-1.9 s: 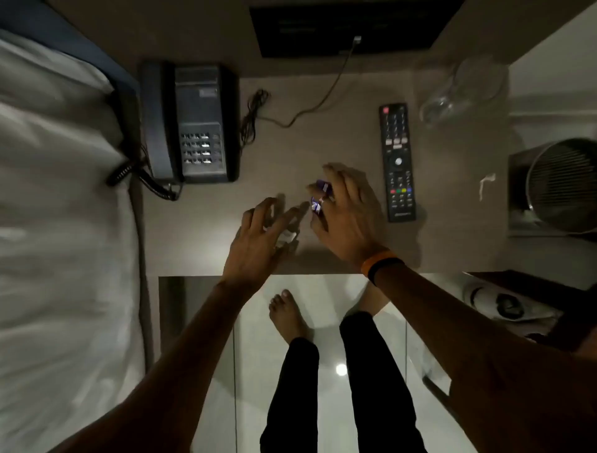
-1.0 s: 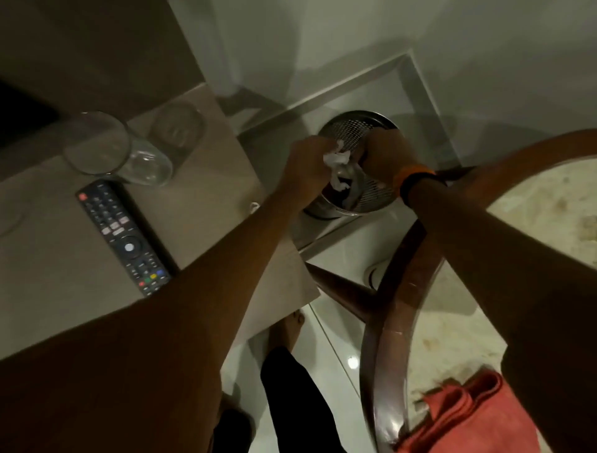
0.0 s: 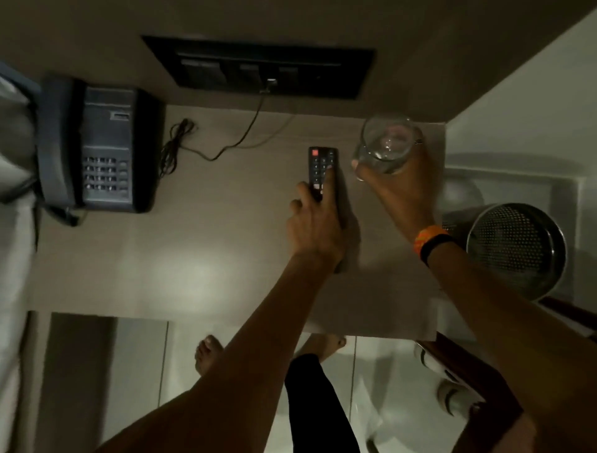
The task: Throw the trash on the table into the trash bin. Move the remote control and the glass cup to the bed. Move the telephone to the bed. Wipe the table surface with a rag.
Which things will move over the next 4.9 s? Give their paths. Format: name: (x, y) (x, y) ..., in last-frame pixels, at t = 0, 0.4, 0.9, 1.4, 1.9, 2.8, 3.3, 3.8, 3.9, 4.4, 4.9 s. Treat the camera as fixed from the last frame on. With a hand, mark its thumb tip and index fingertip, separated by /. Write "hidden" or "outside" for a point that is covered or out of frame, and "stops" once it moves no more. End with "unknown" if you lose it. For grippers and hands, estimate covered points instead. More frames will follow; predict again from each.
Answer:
black remote control: (324, 193) (128, 275) outside outside outside outside outside outside outside hidden hidden
clear glass cup: (385, 147) (193, 218) outside outside outside outside outside outside outside hidden hidden
black corded telephone: (99, 148) (99, 148) (99, 148) (99, 148) (99, 148) outside outside outside stops
left hand: (346, 218)/(324, 164) (132, 278)/(46, 239) outside outside outside outside outside outside outside (303, 374)/(283, 280) outside
right hand: (352, 163)/(387, 132) (139, 251)/(181, 196) outside outside outside outside outside outside outside (319, 349)/(386, 311) outside

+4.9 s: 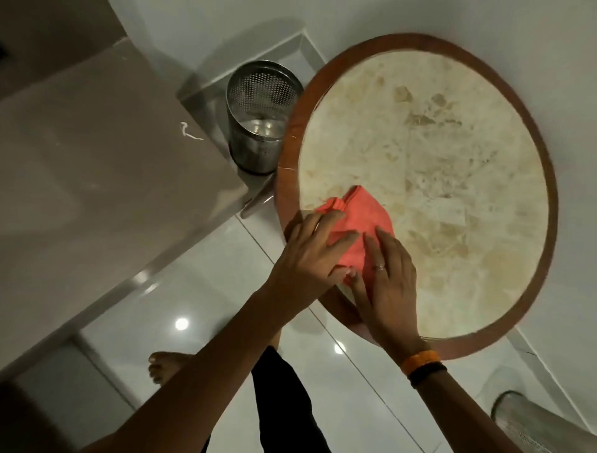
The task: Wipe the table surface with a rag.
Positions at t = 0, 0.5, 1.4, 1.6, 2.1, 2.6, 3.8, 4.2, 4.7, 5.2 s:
red rag: (356, 234) (195, 219) outside outside outside outside (15, 209) outside (114, 94) (189, 177)
left hand: (350, 252)/(341, 230) (210, 250)/(211, 236) outside outside outside outside outside outside (5, 194)/outside (58, 202)/(31, 183)
right hand: (354, 266)/(371, 232) (235, 247)/(227, 228) outside outside outside outside (76, 245)/(41, 232) (42, 178)/(17, 154) (142, 130)/(121, 110) (212, 204)/(177, 188)

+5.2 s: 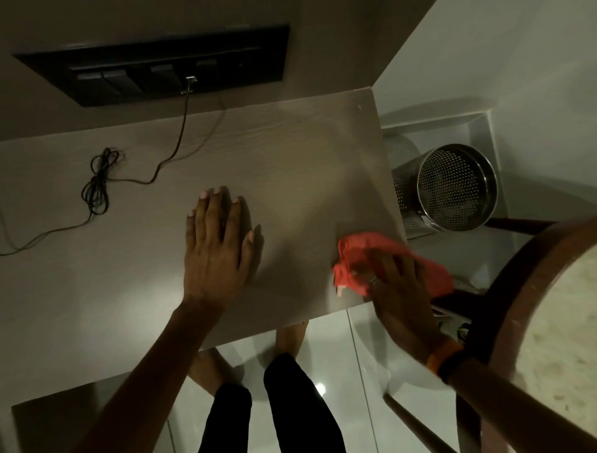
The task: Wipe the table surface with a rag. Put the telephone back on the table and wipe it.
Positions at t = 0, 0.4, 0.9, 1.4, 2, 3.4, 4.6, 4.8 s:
black corded telephone: hidden hidden hidden hidden hidden outside (21, 202) (21, 202)
red rag: (387, 267) (274, 304) (120, 336) (368, 289) (176, 330) hidden (171, 316) (194, 323)
left hand: (249, 234)/(230, 200) (210, 256)/(191, 222) (99, 290)/(75, 259) (93, 308)/(84, 280) (179, 347)/(169, 305) unknown
right hand: (377, 288)/(352, 258) (296, 280)/(280, 245) (97, 349)/(99, 298) (354, 307)/(350, 270) (212, 332)/(193, 320) unknown

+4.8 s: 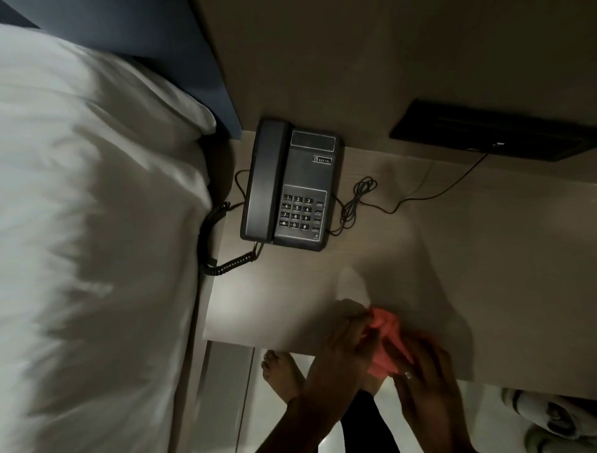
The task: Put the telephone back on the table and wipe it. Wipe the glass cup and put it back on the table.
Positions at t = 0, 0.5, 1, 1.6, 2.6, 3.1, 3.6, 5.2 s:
clear glass cup: outside outside outside outside outside outside (308, 321) hidden
red rag: (390, 341) (256, 130) (288, 161) (377, 321) (363, 330) (363, 330) (363, 330) hidden
left hand: (367, 359)/(376, 338) (246, 160)/(251, 134) (278, 213)/(278, 186) (355, 357)/(356, 324) outside outside (330, 356)/(294, 306) unknown
right hand: (393, 370)/(387, 345) (285, 160)/(265, 129) (330, 178)/(311, 165) (387, 342)/(373, 318) outside outside (341, 347)/(326, 305) unknown

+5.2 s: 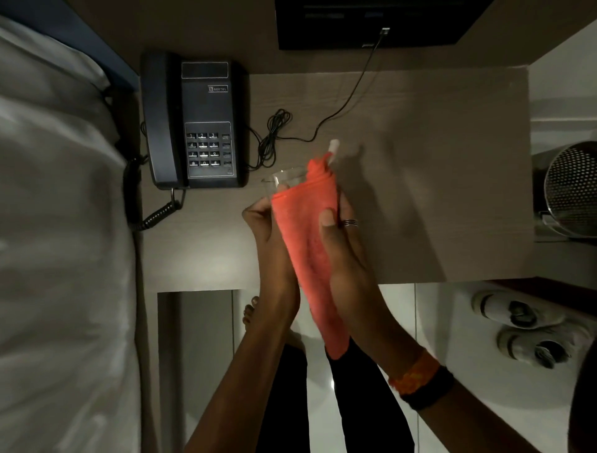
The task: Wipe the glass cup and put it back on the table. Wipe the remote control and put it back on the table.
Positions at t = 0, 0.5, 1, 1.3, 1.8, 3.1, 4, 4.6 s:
black remote control: outside outside outside outside outside outside outside (264, 259)
clear glass cup: hidden (323, 243) (276, 264) (296, 246) (471, 93) hidden hidden (470, 81)
red rag: hidden hidden (330, 209) (352, 240) (352, 240) (352, 240) (352, 240) (350, 225)

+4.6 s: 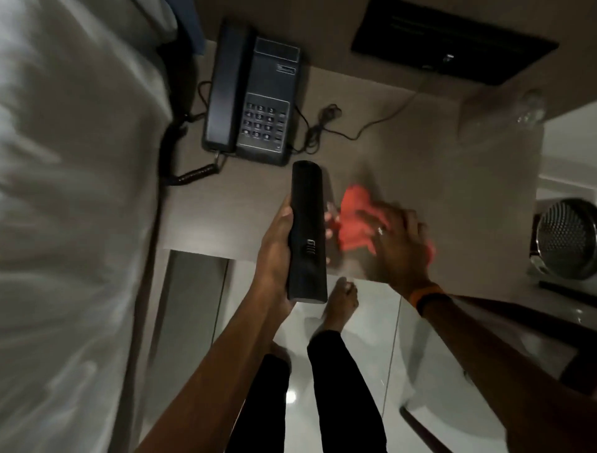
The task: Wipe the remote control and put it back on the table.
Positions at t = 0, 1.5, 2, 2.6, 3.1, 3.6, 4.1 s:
black remote control: (308, 232) (355, 273) (390, 221) (427, 207) stops
red rag: (373, 224) (317, 188) (289, 248) (289, 248) (304, 250) (369, 277) outside
left hand: (292, 210)/(311, 197) (344, 254)/(369, 268) (386, 200)/(402, 210) (416, 200)/(413, 188) (318, 252)/(319, 228) (373, 300)/(390, 283) outside
right hand: (368, 237)/(361, 211) (346, 182)/(328, 168) (411, 218)/(398, 212) (443, 209)/(439, 207) (352, 268)/(344, 238) (432, 318)/(417, 288) outside

